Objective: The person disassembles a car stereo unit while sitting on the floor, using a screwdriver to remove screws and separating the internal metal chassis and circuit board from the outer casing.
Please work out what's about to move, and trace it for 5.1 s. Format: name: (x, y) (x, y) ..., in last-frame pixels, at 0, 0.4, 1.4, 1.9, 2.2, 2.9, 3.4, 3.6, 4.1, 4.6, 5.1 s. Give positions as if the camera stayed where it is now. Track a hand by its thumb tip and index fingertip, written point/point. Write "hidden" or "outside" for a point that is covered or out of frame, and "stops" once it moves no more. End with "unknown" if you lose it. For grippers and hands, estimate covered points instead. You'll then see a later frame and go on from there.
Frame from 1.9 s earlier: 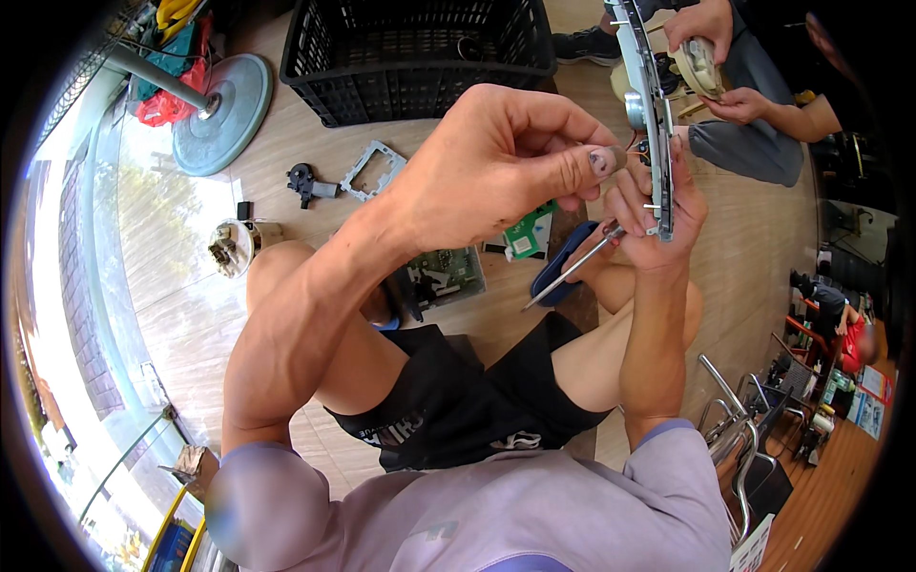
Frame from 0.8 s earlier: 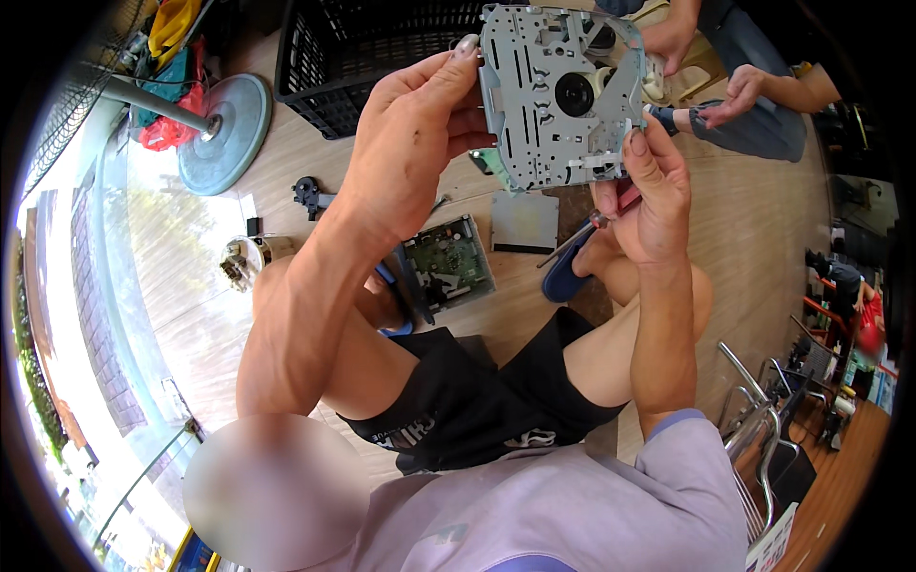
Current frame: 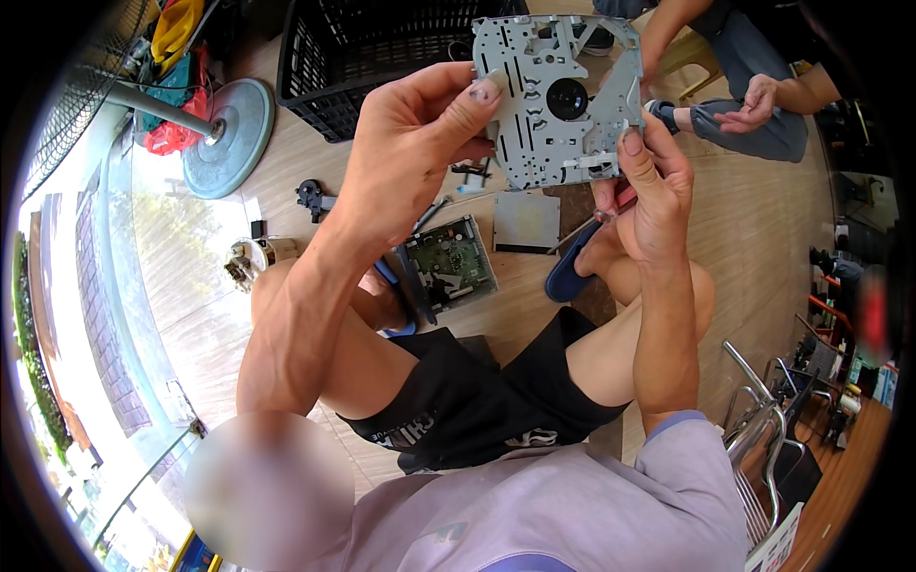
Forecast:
silver metal CD mechanism chassis: (557, 102) (548, 103) (546, 99) (523, 119) (500, 110) (482, 113) (495, 117) stops
red-handled screwdriver: (600, 217) (594, 218) (591, 214) (589, 220) (587, 214) (553, 190) hidden hidden hidden hidden hidden
left hand: (493, 85)/(510, 83) (482, 87)/(496, 81) (465, 74)/(500, 72) (462, 72)/(483, 84) (436, 70)/(461, 74) (428, 63)/(448, 80) (444, 64)/(463, 74) stops
right hand: (629, 134)/(606, 102) (628, 135)/(601, 107) (612, 134)/(594, 106) (583, 145)/(567, 127) (574, 125)/(551, 120) (500, 115)/(498, 113) (519, 117)/(511, 113) (520, 119)/(514, 121) (515, 125)/(509, 122) stops

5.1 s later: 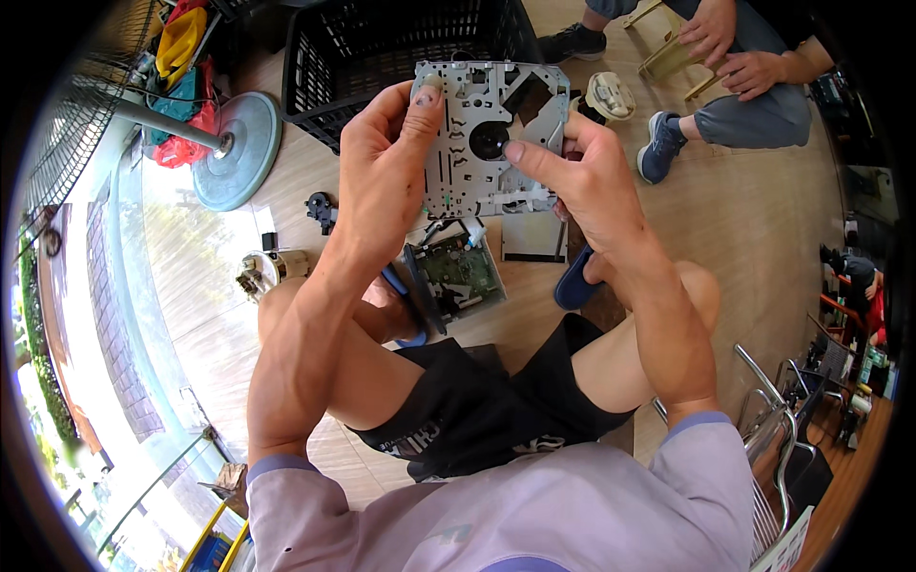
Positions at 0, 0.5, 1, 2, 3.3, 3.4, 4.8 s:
silver metal CD mechanism chassis: (491, 139) (487, 155) (352, 222) (270, 184) (305, 164) (296, 173) (304, 174)
red-handled screwdriver: hidden (552, 219) (541, 242) (499, 265) (509, 312) (518, 317) (498, 321)
left hand: (434, 87)/(455, 94) (446, 107)/(463, 105) (278, 183)/(314, 136) (218, 186)/(236, 155) (229, 164)/(257, 135) (223, 168)/(251, 142) (243, 164)/(266, 147)
right hand: (514, 146)/(508, 138) (518, 160)/(515, 157) (528, 170)/(527, 191) (494, 271)/(491, 277) (496, 319)/(505, 313) (515, 330)/(518, 319) (509, 334)/(513, 330)

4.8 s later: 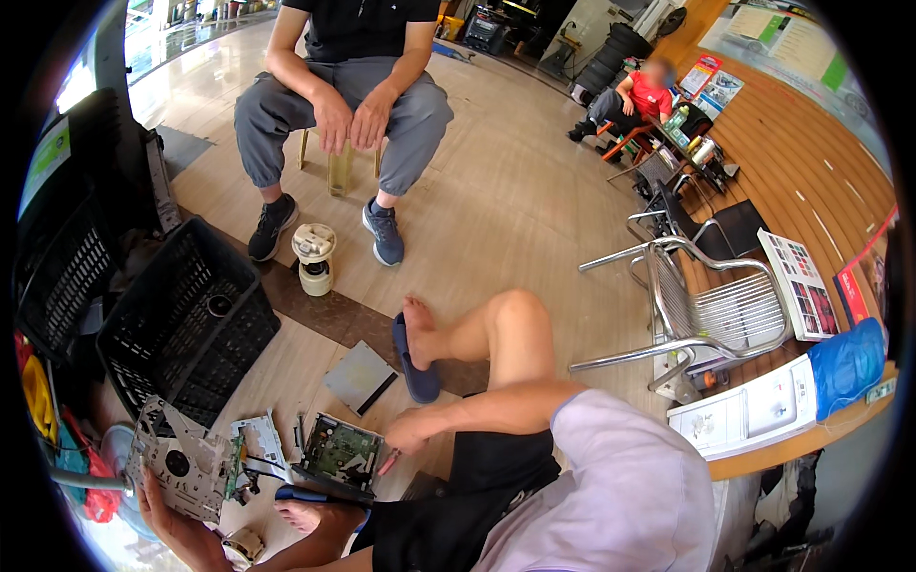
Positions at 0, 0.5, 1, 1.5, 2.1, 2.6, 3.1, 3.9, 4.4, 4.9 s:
silver metal CD mechanism chassis: (180, 460) (179, 458) (182, 466) (161, 465) (153, 465) (160, 468) (168, 458) (172, 458) (173, 455) (182, 445)
red-handled screwdriver: (396, 453) (425, 459) (412, 460) (401, 420) (425, 444) (415, 455) (395, 419) (422, 467) stops
left hand: (144, 474)/(148, 457) (141, 472)/(147, 454) (141, 472)/(143, 452) (125, 489)/(117, 462) (119, 495)/(109, 466) (134, 482)/(127, 458) (147, 484)/(128, 456) (149, 481)/(135, 453) (148, 476)/(139, 449) (154, 469)/(142, 443)
right hand: (411, 453)/(412, 448) (430, 453)/(428, 452) (425, 455)/(424, 455) (423, 412)/(420, 415) (447, 440)/(448, 439) (443, 448)/(446, 448) (430, 429)/(433, 427) (444, 451)/(445, 449) (442, 457)/(441, 455) (439, 459)/(439, 457)

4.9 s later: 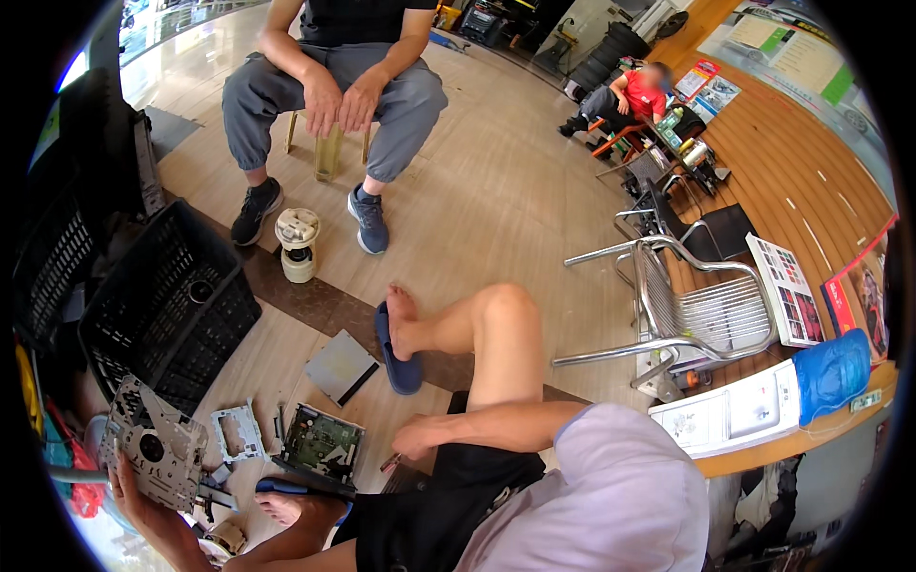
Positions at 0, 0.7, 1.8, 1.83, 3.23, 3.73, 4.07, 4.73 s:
silver metal CD mechanism chassis: (155, 445) (143, 442) (133, 427) (134, 429) (197, 375) (204, 373) (205, 372) (207, 364)
red-handled screwdriver: (396, 456) (381, 454) (260, 219) (253, 209) (213, 312) (215, 308) (218, 306) (220, 297)
left hand: (129, 472)/(115, 444) (107, 457)/(108, 436) (103, 436)/(108, 429) (103, 438)/(108, 431) (163, 370)/(169, 363) (168, 370)/(175, 364) (170, 368)/(179, 364) (182, 369)/(182, 359)
right hand: (416, 452)/(416, 450) (407, 446)/(408, 445) (284, 230)/(283, 246) (275, 224)/(274, 241) (199, 339)/(212, 344) (204, 348)/(215, 345) (206, 347)/(216, 344) (210, 338)/(211, 336)

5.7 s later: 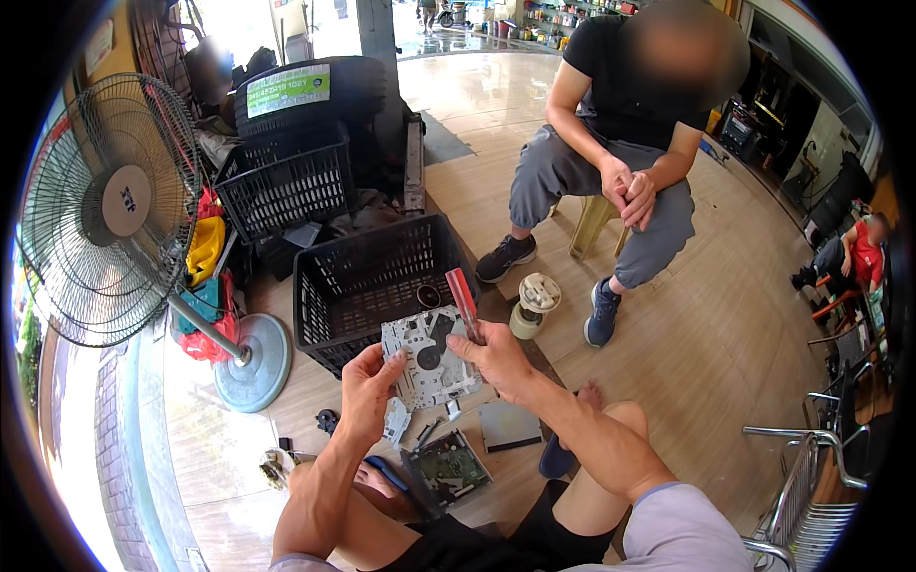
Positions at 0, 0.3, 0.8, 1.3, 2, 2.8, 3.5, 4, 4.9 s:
right hand: (449, 339)/(452, 348) (449, 341)/(454, 348) (448, 343)/(455, 352) (447, 347)/(448, 347) (439, 365)/(445, 354) stops

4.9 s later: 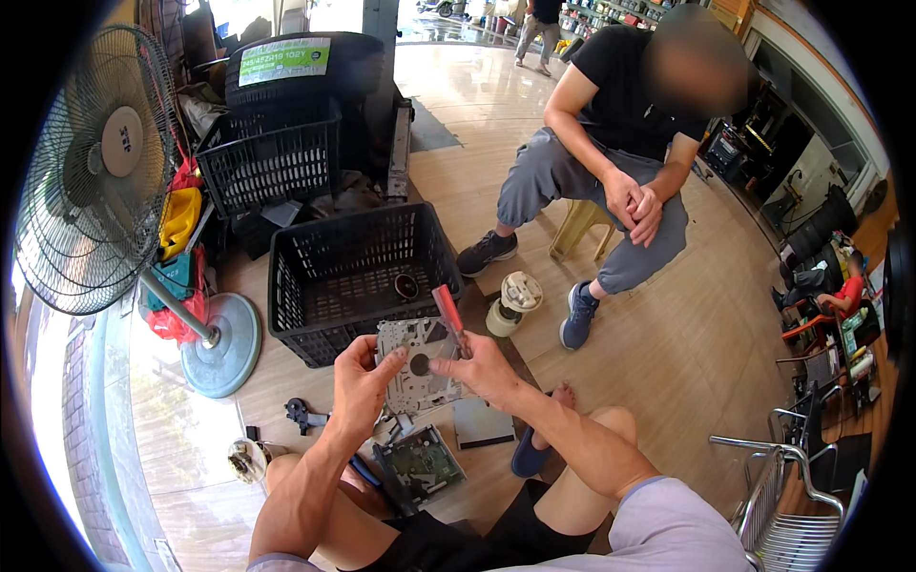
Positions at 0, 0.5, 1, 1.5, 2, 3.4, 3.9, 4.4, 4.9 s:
red-handled screwdriver: (458, 332) (458, 332) (458, 332) (457, 332) (462, 333) (443, 332) stops
left hand: (404, 351)/(398, 344) (402, 352)/(397, 346) (403, 351)/(398, 345) (403, 350)/(398, 344) (404, 352)/(399, 344) (387, 351)/(388, 346) stops

